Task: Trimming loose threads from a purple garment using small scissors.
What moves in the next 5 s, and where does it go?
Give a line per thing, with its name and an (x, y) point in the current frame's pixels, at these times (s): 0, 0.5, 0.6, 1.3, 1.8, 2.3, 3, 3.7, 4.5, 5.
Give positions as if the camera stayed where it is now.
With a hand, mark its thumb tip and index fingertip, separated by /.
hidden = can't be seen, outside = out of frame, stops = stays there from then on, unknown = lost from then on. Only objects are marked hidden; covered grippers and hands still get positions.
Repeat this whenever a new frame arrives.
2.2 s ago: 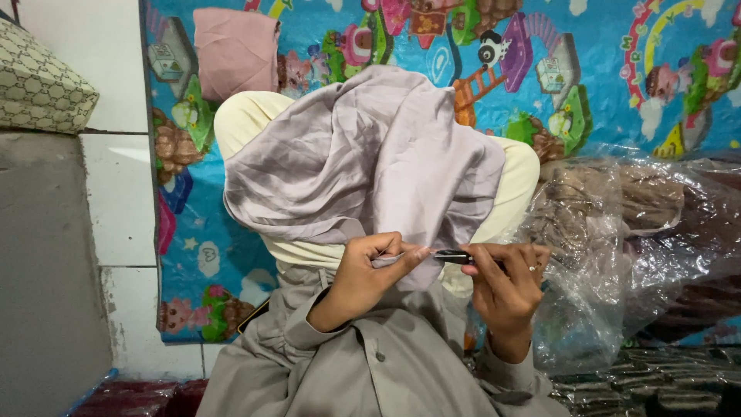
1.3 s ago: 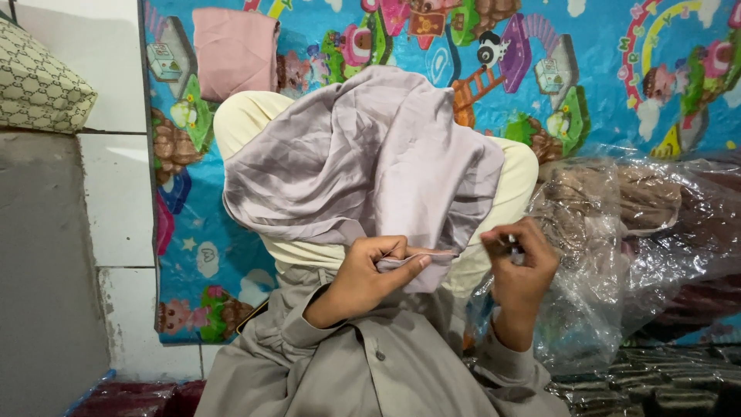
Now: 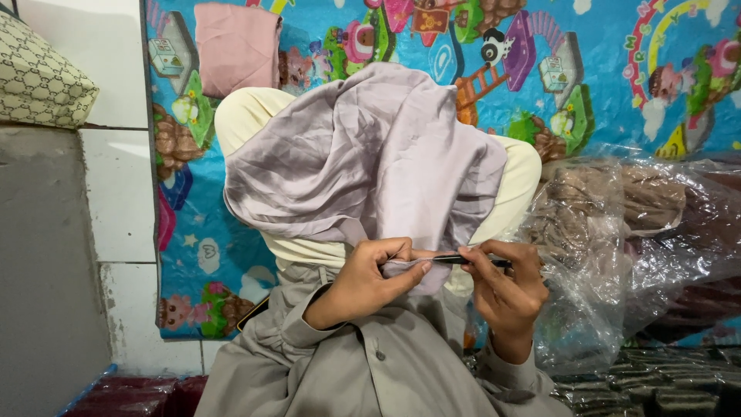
small black thread scissors: (464, 259) (462, 260) (462, 260) (458, 260) (486, 256) (493, 255) (466, 258) (462, 261) stops
left hand: (424, 272)/(386, 271) (429, 272)/(386, 275) (432, 272)/(388, 276) (430, 270)/(386, 275) (423, 274)/(388, 267) (424, 270)/(396, 262) (427, 270)/(404, 271) (429, 274)/(406, 270) (426, 272)/(407, 267) (432, 271)/(412, 266)
right hand: (463, 259)/(464, 248) (462, 254)/(460, 248) (462, 253)/(460, 248) (458, 252)/(456, 249) (454, 266)/(474, 212) (466, 271)/(471, 234) (459, 258)/(463, 245) (459, 259)/(459, 249) (457, 265)/(462, 253) (456, 259)/(459, 246)

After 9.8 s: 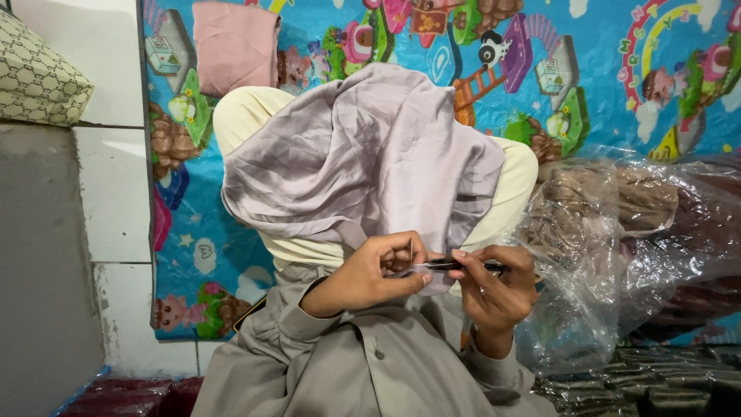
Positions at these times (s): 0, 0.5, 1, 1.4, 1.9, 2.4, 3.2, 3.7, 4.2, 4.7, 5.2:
small black thread scissors: (456, 264) (454, 267) (455, 268) (455, 266) (452, 267) (461, 267) (484, 271) (489, 267) (483, 258) (492, 256) (495, 257)
left hand: (427, 277)/(420, 270) (432, 280)/(424, 272) (436, 282)/(426, 275) (430, 277)/(419, 276) (436, 285)/(428, 277) (437, 286)/(427, 278) (428, 281)/(398, 265) (400, 218)/(419, 209) (439, 259)/(439, 252) (413, 220)/(424, 224) (440, 265)/(448, 260)
right hand: (448, 264)/(455, 254) (449, 265)/(454, 255) (447, 265)/(455, 256) (450, 263)/(452, 254) (444, 267)/(450, 255) (451, 267)/(460, 254) (458, 291)/(461, 279) (457, 283)/(461, 273) (457, 268)/(461, 263) (464, 259)/(471, 257) (461, 266)/(469, 260)

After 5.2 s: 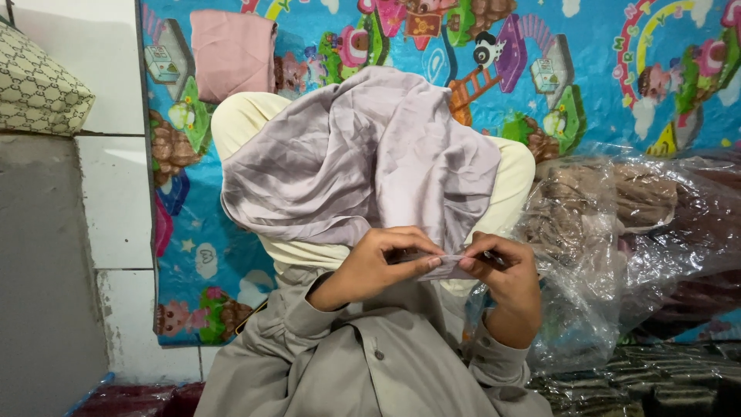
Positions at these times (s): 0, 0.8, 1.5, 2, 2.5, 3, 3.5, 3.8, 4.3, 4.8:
small black thread scissors: (491, 257) (466, 262) (468, 259) (465, 259) (477, 246) (475, 255) (470, 251) (473, 243) (510, 255) (522, 265)
left hand: (436, 265)/(444, 260) (431, 272)/(441, 263) (431, 265)/(440, 257) (430, 265)/(440, 259) (428, 262)/(440, 258) (421, 230)/(428, 228) (435, 265)/(433, 255) (427, 267)/(423, 262) (406, 254)/(403, 257) (393, 266)/(380, 277)
right hand: (458, 266)/(465, 260) (460, 263)/(467, 245) (460, 261)/(467, 245) (459, 259)/(465, 247) (455, 289)/(462, 228) (436, 269)/(450, 240) (437, 258)/(446, 237) (443, 238)/(460, 249) (480, 246)/(484, 243) (495, 272)/(489, 263)

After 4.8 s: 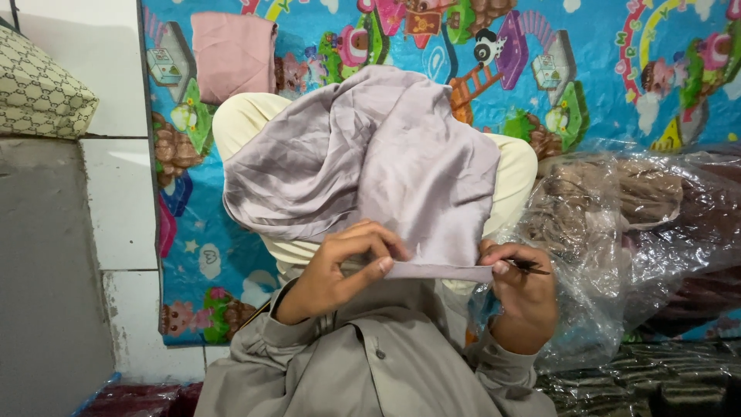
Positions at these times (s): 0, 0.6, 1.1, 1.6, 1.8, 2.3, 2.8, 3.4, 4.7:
small black thread scissors: (521, 264) (513, 258) (471, 262) (461, 255) stops
left hand: (392, 267)/(378, 277) (416, 270)/(394, 260) (422, 260)/(400, 259) stops
right hand: (494, 271)/(488, 262) (487, 255)/(485, 244) (460, 272)/(470, 247) (452, 260)/(460, 239) (451, 263)/(457, 242) (446, 262)/(453, 241) (444, 261)/(448, 244) (452, 259)/(458, 242) (449, 258)/(454, 242)

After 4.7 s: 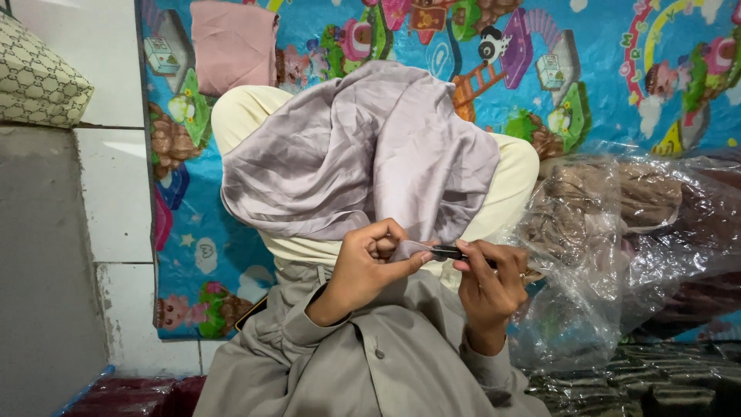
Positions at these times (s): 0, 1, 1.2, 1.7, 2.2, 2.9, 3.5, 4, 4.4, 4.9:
light purple garment: (367, 156) (367, 157) (367, 157) (366, 157) (367, 159) (375, 165) (375, 171) (367, 164) (362, 161) (361, 161)
small black thread scissors: (459, 253) (458, 252) (456, 251) (457, 243) (484, 246) (600, 266) (602, 257) (535, 250) (529, 254) (532, 247)
left hand: (424, 258)/(406, 254) (423, 256)/(407, 253) (427, 255)/(409, 252) (424, 256)/(407, 252) (422, 260)/(393, 263) (364, 240)/(349, 235) (363, 255)/(325, 250) (449, 297)/(466, 248) (426, 259)/(394, 269) (411, 254)/(370, 251)
right hand: (452, 257)/(457, 241) (451, 255)/(458, 240) (450, 253)/(455, 240) (454, 248)/(458, 227) (470, 218)/(475, 246) (547, 252)/(584, 259) (561, 279)/(580, 274) (493, 275)/(516, 264) (476, 248)/(507, 266) (487, 268)/(515, 260)

